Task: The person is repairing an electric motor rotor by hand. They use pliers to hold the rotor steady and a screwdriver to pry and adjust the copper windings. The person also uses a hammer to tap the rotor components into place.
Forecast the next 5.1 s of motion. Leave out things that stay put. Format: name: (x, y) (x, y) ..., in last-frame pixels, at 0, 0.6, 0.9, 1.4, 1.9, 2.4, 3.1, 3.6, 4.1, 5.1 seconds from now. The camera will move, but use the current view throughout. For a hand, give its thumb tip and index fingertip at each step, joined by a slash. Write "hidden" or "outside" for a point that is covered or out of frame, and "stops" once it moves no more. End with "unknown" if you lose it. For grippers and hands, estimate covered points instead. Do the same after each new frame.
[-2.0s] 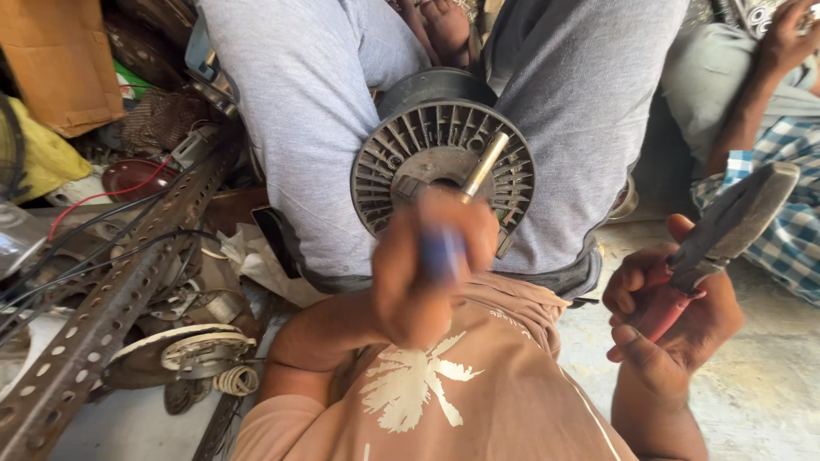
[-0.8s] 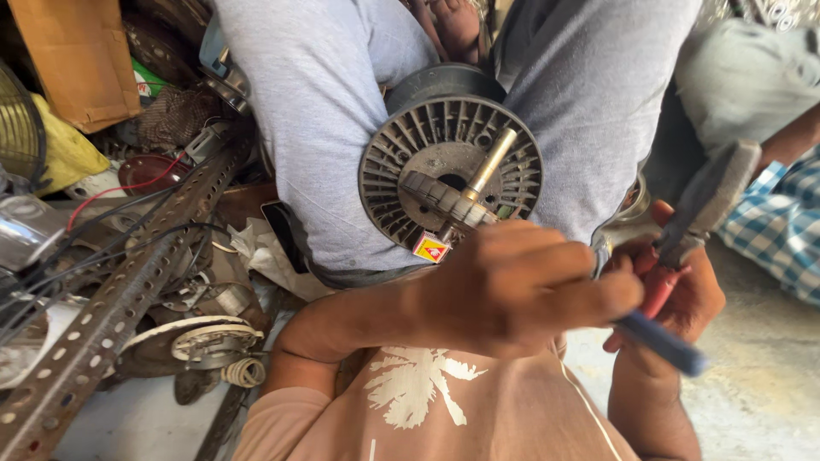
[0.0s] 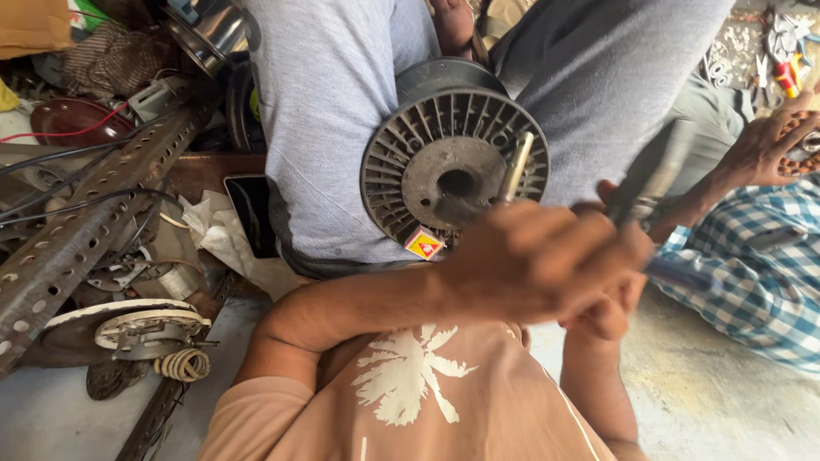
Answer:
red-handled pliers: (641, 205) (550, 213) (540, 214) (542, 190) (582, 191) (637, 203) (654, 206) (741, 351) (738, 349) (812, 426)
blue-handled screwdriver: (653, 266) (517, 139) (517, 176) (688, 297) (687, 295) (690, 298) (693, 298) (692, 292) (681, 285) (657, 270)
slotted metal motor rotor with shaft: (493, 211) (512, 211) (507, 207) (474, 188) (478, 187) (464, 187) stops
left hand: (632, 270)/(629, 231) (503, 140)/(512, 125) (501, 172)/(504, 154) (672, 279)/(663, 271) (653, 270)/(657, 267) (658, 280)/(670, 270) (649, 285)/(666, 270) (653, 278)/(675, 261) (645, 282)/(668, 265) (628, 279)/(650, 246)
right hand: (601, 273)/(615, 205) (508, 263)/(540, 180) (507, 259)/(533, 185) (513, 249)/(547, 186) (523, 250)/(562, 186) (541, 261)/(584, 197) (566, 276)/(615, 212) (647, 359)/(756, 319) (660, 376)/(753, 324) (738, 407)/outside

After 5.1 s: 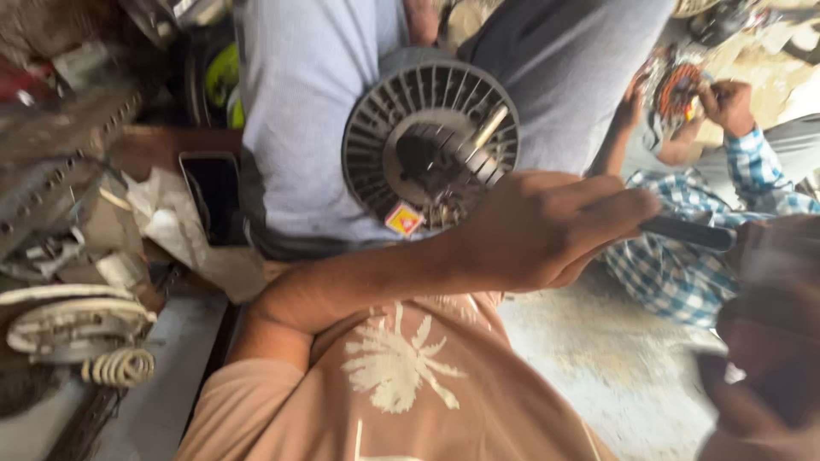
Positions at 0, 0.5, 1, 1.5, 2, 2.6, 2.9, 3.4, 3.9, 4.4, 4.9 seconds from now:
red-handled pliers: (775, 359) (730, 258) (543, 171) (544, 177) (540, 171) (543, 160) (561, 171) (568, 170) (573, 163) (722, 228) (646, 235)
blue-handled screwdriver: (660, 227) (589, 222) (618, 253) (579, 147) (490, 163) (649, 325) (678, 314) (685, 292) (697, 290) (696, 268) (645, 276)
slotted metal motor rotor with shaft: (455, 163) (455, 163) (455, 163) (505, 196) (491, 191) (476, 179) (487, 186) (486, 181) (486, 175) (471, 174) (471, 174)
left hand: (633, 238)/(654, 205) (598, 219)/(594, 209) (628, 238)/(618, 225) (586, 180)/(585, 172) (510, 195)/(508, 186) (645, 314)/(625, 300) (664, 289)/(638, 287) (656, 247)/(635, 261) (663, 244)/(642, 254) (685, 270)/(663, 237) (627, 266)/(616, 248)
right hand: (716, 351)/(811, 296) (637, 298)/(705, 230) (516, 234)/(551, 157) (504, 224)/(555, 152) (498, 223)/(541, 149) (512, 196)/(559, 158) (532, 192)/(557, 153) (519, 197)/(547, 156) (577, 184)/(598, 169) (641, 278)/(706, 232) (604, 287)/(645, 219)

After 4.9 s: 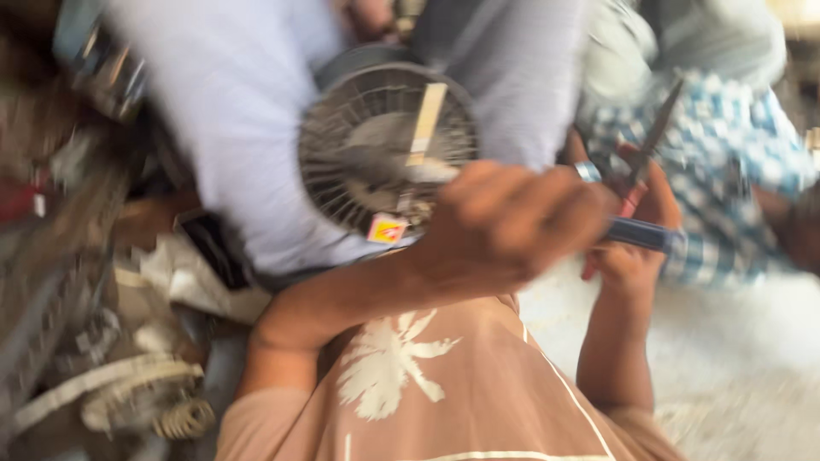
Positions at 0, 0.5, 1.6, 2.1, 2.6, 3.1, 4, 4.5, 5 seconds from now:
red-handled pliers: (637, 173) outside (693, 166) (709, 152) (707, 146) (641, 196) (708, 246) (689, 240) (668, 175)
blue-handled screwdriver: (621, 230) (520, 195) (664, 233) (669, 224) (669, 219) (626, 207) (563, 191) (571, 188) (652, 294)
left hand: (600, 222)/(584, 205) (552, 180)/(514, 165) (656, 230)/(627, 195) (652, 216)/(629, 193) (659, 226)/(629, 189) (607, 198)/(591, 178) (589, 196)/(549, 160) (598, 196)/(556, 164) (626, 267)/(630, 253)
right hand: (597, 241)/(636, 154) (723, 214)/(764, 146) (650, 215)/(687, 151) (656, 216)/(700, 148) (652, 224)/(699, 143) (598, 222)/(631, 183) (596, 288)/(642, 213) (609, 298)/(656, 220) (619, 237)/(658, 159)

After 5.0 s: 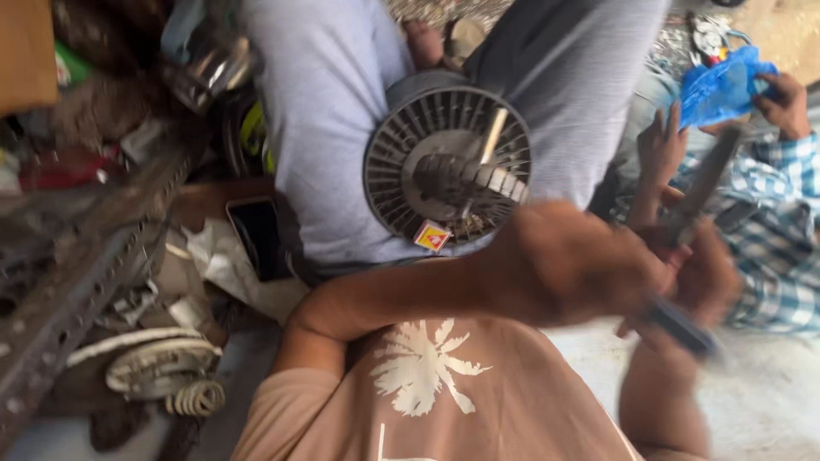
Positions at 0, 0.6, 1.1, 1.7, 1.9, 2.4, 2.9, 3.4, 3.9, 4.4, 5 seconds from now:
red-handled pliers: (685, 211) (573, 189) (601, 179) (795, 400) outside outside (605, 242) (548, 230) stops
blue-handled screwdriver: (666, 318) (672, 350) (677, 303) (684, 284) (683, 280) (669, 251) (419, 188) (459, 256) (457, 259) (575, 317) (503, 290)
slotted metal motor rotor with shaft: (471, 182) (474, 193) (481, 208) (490, 203) (490, 203) (490, 203) (490, 203) (496, 231) (486, 234) (483, 229) (478, 228)
left hand: (643, 292)/(647, 277) (643, 290)/(633, 303) (644, 250)/(638, 268) (648, 267)/(658, 248) (659, 287)/(671, 246) (639, 268)/(647, 229) (448, 217)/(442, 195) (509, 229)/(466, 230) (496, 227)/(457, 244) (501, 242)/(476, 195) (506, 233)/(495, 203)
right hand: (638, 272)/(678, 206) (519, 229)/(576, 163) (592, 206)/(589, 190) (724, 332)/(763, 298) (745, 350)/(803, 316) (800, 352)/outside (580, 283)/(621, 225) (554, 247)/(581, 218) (435, 283)/(454, 253) (554, 317)/(581, 309) (502, 300)/(486, 288)

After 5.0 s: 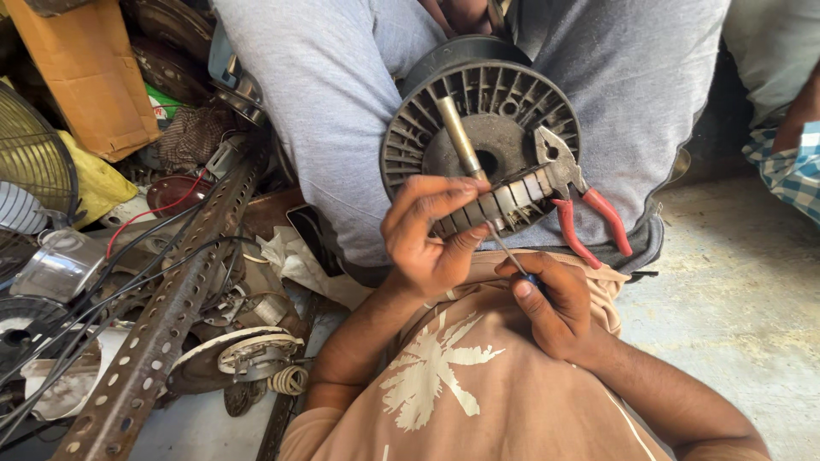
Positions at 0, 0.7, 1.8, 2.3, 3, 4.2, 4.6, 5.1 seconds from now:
blue-handled screwdriver: (523, 271) (531, 248) (513, 232) (511, 230) (510, 223) (531, 238) (528, 238) (523, 227)
slotted metal motor rotor with shaft: (489, 205) (495, 190) (490, 189) (492, 188) (492, 190) (511, 190) (510, 189) (509, 183)
left hand: (492, 219)/(471, 188) (479, 213)/(460, 177) (480, 221)/(458, 178) (481, 221)/(458, 177) (482, 221)/(466, 170) (473, 207)/(468, 170) (469, 205)/(465, 165) (464, 193)/(456, 163)
right hand: (521, 284)/(505, 270) (526, 257)/(518, 235) (515, 247)/(509, 224) (510, 243)/(501, 223) (516, 237)/(511, 216) (525, 251)/(527, 246) (518, 251)/(519, 244) (518, 240)/(519, 234)

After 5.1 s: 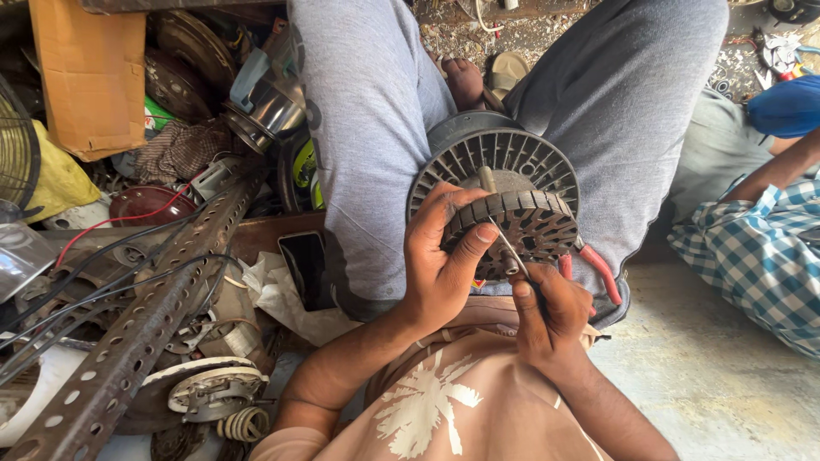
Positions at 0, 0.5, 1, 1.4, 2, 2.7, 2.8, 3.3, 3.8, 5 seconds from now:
blue-handled screwdriver: (523, 269) (519, 270) (519, 261) (518, 273) (544, 271) (546, 273) (550, 271) (550, 275) (554, 284) (698, 164)
slotted metal motor rotor with shaft: (510, 230) (507, 232) (505, 231) (513, 228) (516, 228) (512, 232) (513, 231) (501, 230) (490, 221) (496, 215)
left hand: (495, 226)/(489, 201) (487, 224)/(482, 201) (489, 225)/(483, 206) (491, 231)/(482, 212) (502, 234)/(492, 209) (521, 255)/(510, 216) (517, 254)/(506, 216) (504, 244)/(491, 213) (501, 235)/(483, 200) (516, 243)/(496, 207)
right hand: (518, 280)/(518, 275) (515, 278)/(512, 276) (514, 277)/(509, 276) (518, 284)/(501, 279) (550, 286)/(534, 282) (550, 280)/(535, 267) (551, 283)/(534, 270) (552, 286)/(542, 273) (558, 301)/(564, 289) (691, 185)/(688, 144)

